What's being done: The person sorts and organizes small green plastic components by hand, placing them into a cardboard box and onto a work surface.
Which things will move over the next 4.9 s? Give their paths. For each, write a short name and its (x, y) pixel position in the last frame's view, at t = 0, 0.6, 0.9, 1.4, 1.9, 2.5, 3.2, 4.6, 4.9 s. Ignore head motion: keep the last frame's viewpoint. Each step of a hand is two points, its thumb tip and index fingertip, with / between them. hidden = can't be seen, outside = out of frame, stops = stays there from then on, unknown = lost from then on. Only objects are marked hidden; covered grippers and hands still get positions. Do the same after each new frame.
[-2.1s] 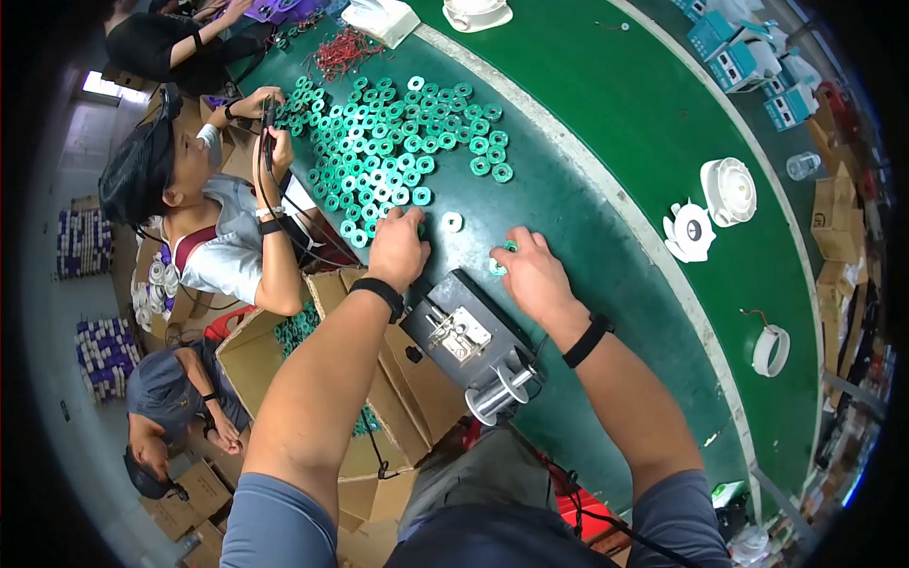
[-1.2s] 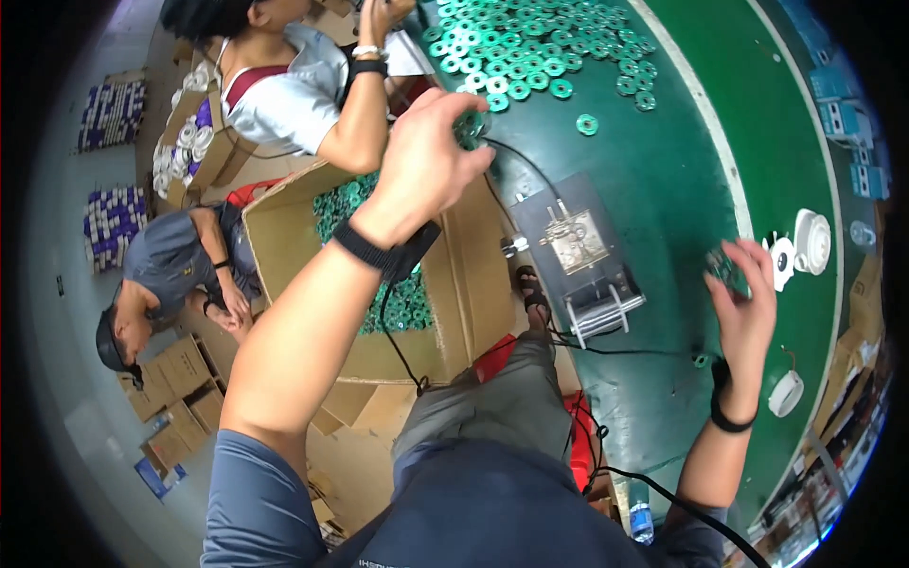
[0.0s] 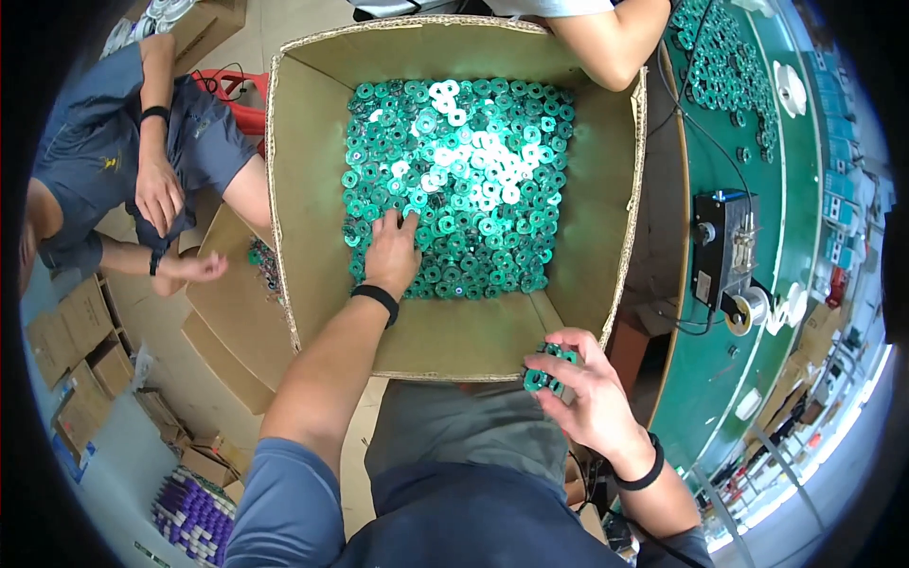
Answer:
bunch of green ring components: (548, 371) (432, 167) (441, 126) (433, 132) hidden hidden hidden hidden hidden
left hand: (412, 253)/(412, 218) (328, 328)/(294, 291) (326, 328)/(296, 288) (325, 330)/(298, 292) (320, 322)/(290, 285) (317, 310)/(291, 285) stops
right hand: (541, 395)/(532, 363) (442, 187)/(419, 157) (447, 143)/(431, 120) (436, 150)/(427, 120) (522, 288)/(524, 266) (464, 214)/(475, 204) (450, 202)/(455, 200) (409, 244)/(410, 238) (410, 261)/(410, 258)

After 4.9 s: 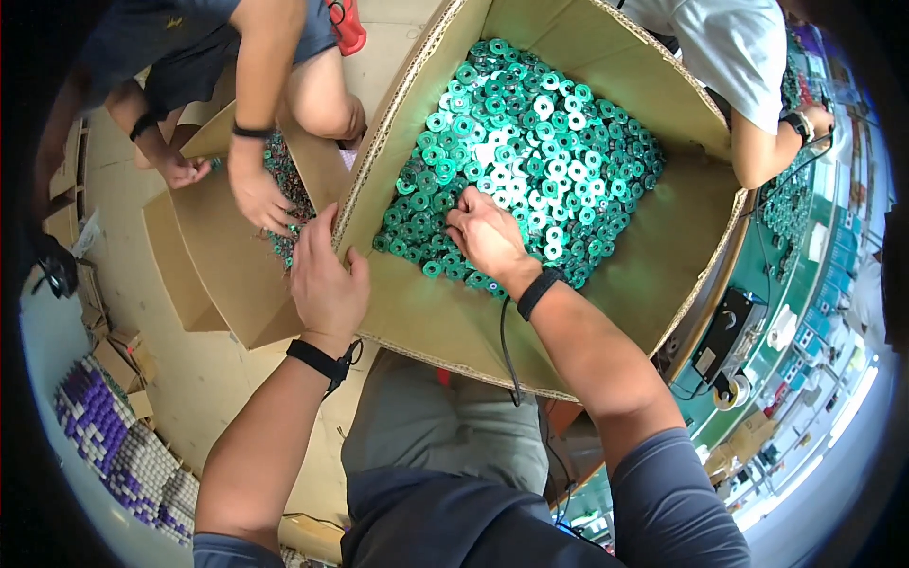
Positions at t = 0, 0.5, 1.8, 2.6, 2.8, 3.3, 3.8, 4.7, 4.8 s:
bunch of green ring components: hidden hidden hidden hidden hidden (756, 191) (741, 208) (745, 227) (746, 227)
bunch of green ring components: hidden hidden hidden (770, 249) (768, 250) (769, 260) (769, 262) (762, 267) (762, 267)
left hand: (348, 250)/(330, 205) (349, 250)/(332, 206) (326, 234)/(301, 175) (653, 381)/(697, 313) (757, 334)/(778, 302) (742, 234)/(756, 189) (730, 224)/(753, 180) (736, 240)/(753, 216) (735, 240)/(754, 218)
right hand: (455, 233)/(457, 231) (445, 228)/(447, 218) (717, 506)/(727, 493) (759, 253)/(779, 240) (748, 263)/(770, 247) (747, 272)/(771, 251) (749, 279)/(771, 252) (749, 280)/(755, 268) (750, 282)/(754, 269)

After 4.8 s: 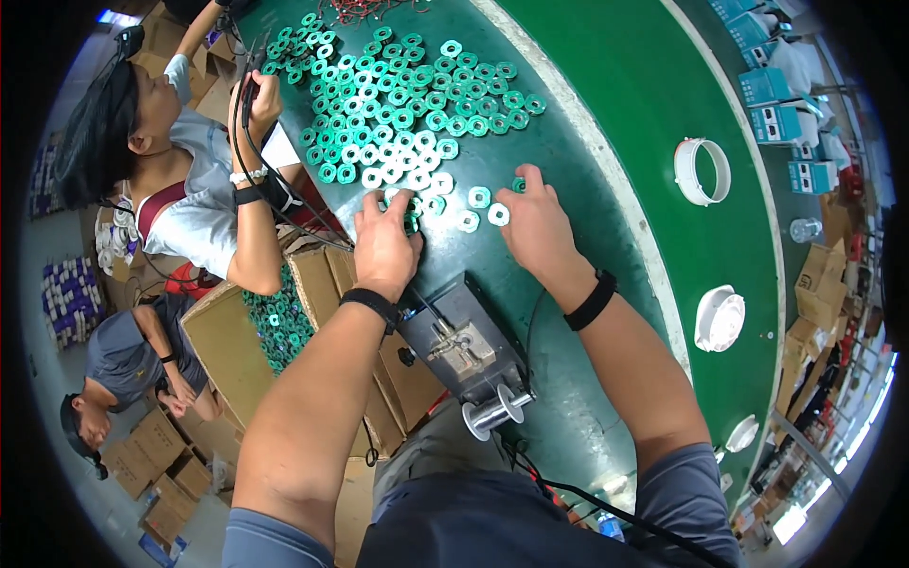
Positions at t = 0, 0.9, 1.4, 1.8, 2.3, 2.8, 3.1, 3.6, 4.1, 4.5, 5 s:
bunch of green ring components: (409, 216) (315, 264) (262, 424) (270, 439) (268, 427) (262, 418) (275, 392) (352, 305) hidden hidden hidden
bunch of green ring components: (518, 186) (616, 295) (440, 526) (361, 394) (402, 350) (393, 349) hidden hidden hidden hidden hidden
left hand: (411, 241)/(409, 195) (332, 279)/(306, 235) (277, 431)/(252, 409) (282, 445)/(259, 428) (278, 434)/(258, 417) (271, 422)/(252, 404) (285, 400)/(267, 380) (357, 327)/(357, 299) (349, 307)/(355, 281) (346, 304)/(333, 284) (334, 306)/(322, 294)
right hand: (515, 222)/(502, 206) (602, 309)/(605, 280) (440, 539)/(430, 523) (357, 405)/(357, 387) (392, 359)/(407, 340) (383, 364)/(405, 331) (338, 413)/(332, 379) (372, 429)/(352, 406) (368, 430)/(346, 412) (375, 430)/(356, 410) (377, 426)/(356, 410)

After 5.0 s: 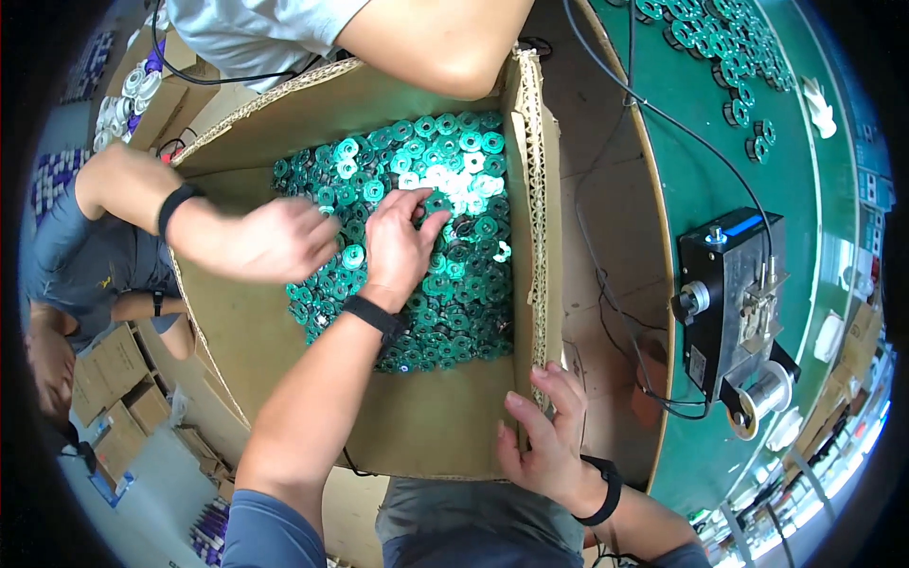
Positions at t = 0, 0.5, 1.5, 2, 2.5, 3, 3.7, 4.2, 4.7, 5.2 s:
left hand: (446, 213)/(430, 190) (418, 183)/(404, 162) (446, 224)/(433, 229) (469, 283)/(456, 272) (425, 423)/(421, 411) (500, 318)/(506, 307) (497, 349)/(505, 332) (504, 341)/(501, 330) (435, 397)/(435, 372) (449, 531)/(459, 514)
right hand: (507, 425)/(498, 401) (504, 425)/(493, 401) (508, 419)/(497, 391) (508, 417)/(496, 390) (592, 485)/(615, 461) (502, 423)/(525, 392) (509, 429)/(518, 398) (514, 429)/(519, 398) (586, 516)/(615, 486) unknown

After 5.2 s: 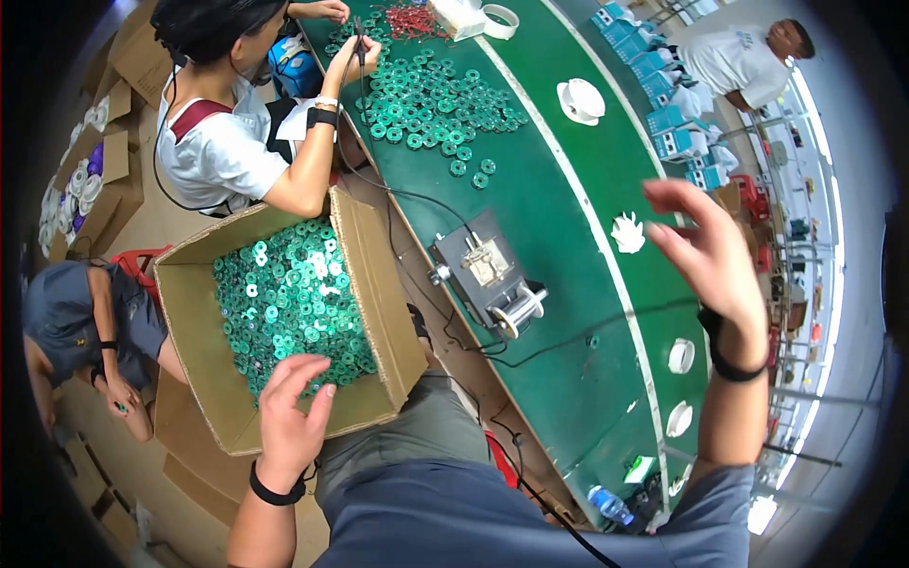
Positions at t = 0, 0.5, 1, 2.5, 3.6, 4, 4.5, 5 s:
bunch of green ring components: hidden hidden (456, 158) (460, 174) (355, 252) (257, 409) (260, 428) (268, 423)
bunch of green ring components: hidden (505, 127) (496, 141) (493, 164) (599, 245) (462, 432) (309, 340) (274, 337)
left hand: (329, 389)/(327, 365) (439, 212)/(444, 172) (451, 187)/(451, 138) (455, 196)/(466, 180) (351, 275)/(353, 245) (265, 417)/(255, 400) (268, 434)/(256, 420) (278, 431)/(263, 414)
right hand: (647, 235)/(645, 192) (500, 145)/(510, 108) (494, 155)/(491, 124) (499, 174)/(491, 159) (604, 262)/(588, 234) (474, 450)/(444, 425) (314, 353)/(303, 332) (286, 348)/(276, 344)

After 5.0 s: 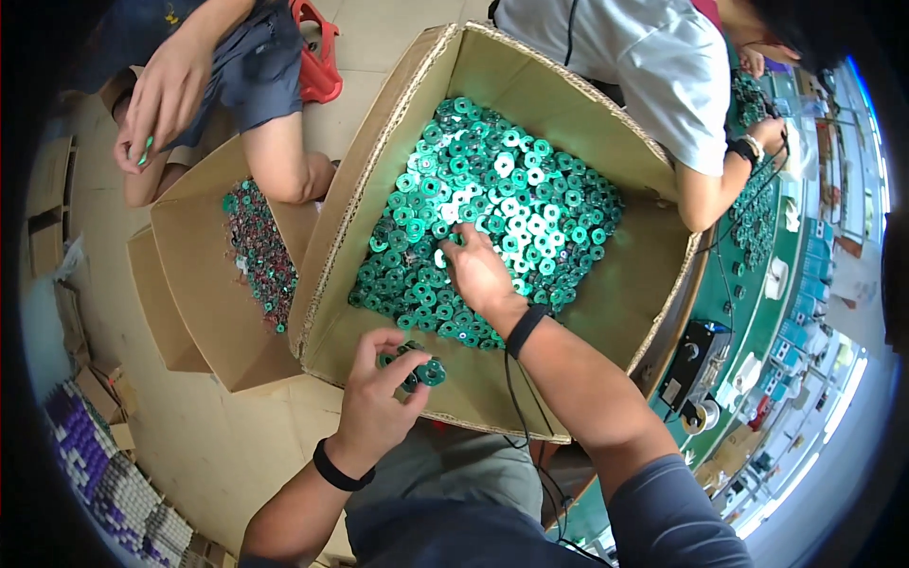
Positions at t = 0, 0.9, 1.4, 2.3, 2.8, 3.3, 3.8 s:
bunch of green ring components: (418, 369) (469, 311) (434, 217) (503, 128) (502, 134) hidden hidden
left hand: (421, 386)/(425, 358) (457, 326)/(474, 303) (432, 231)/(434, 206) (500, 139)/(501, 118) (499, 148)/(500, 120) (464, 143)/(464, 126) (476, 157)/(490, 137)
right hand: (458, 266)/(446, 249) (599, 353)/(613, 320) (591, 355)/(600, 322) (586, 355)/(592, 323) (584, 354)/(590, 326) (588, 354)/(590, 328) (587, 355)/(588, 333)

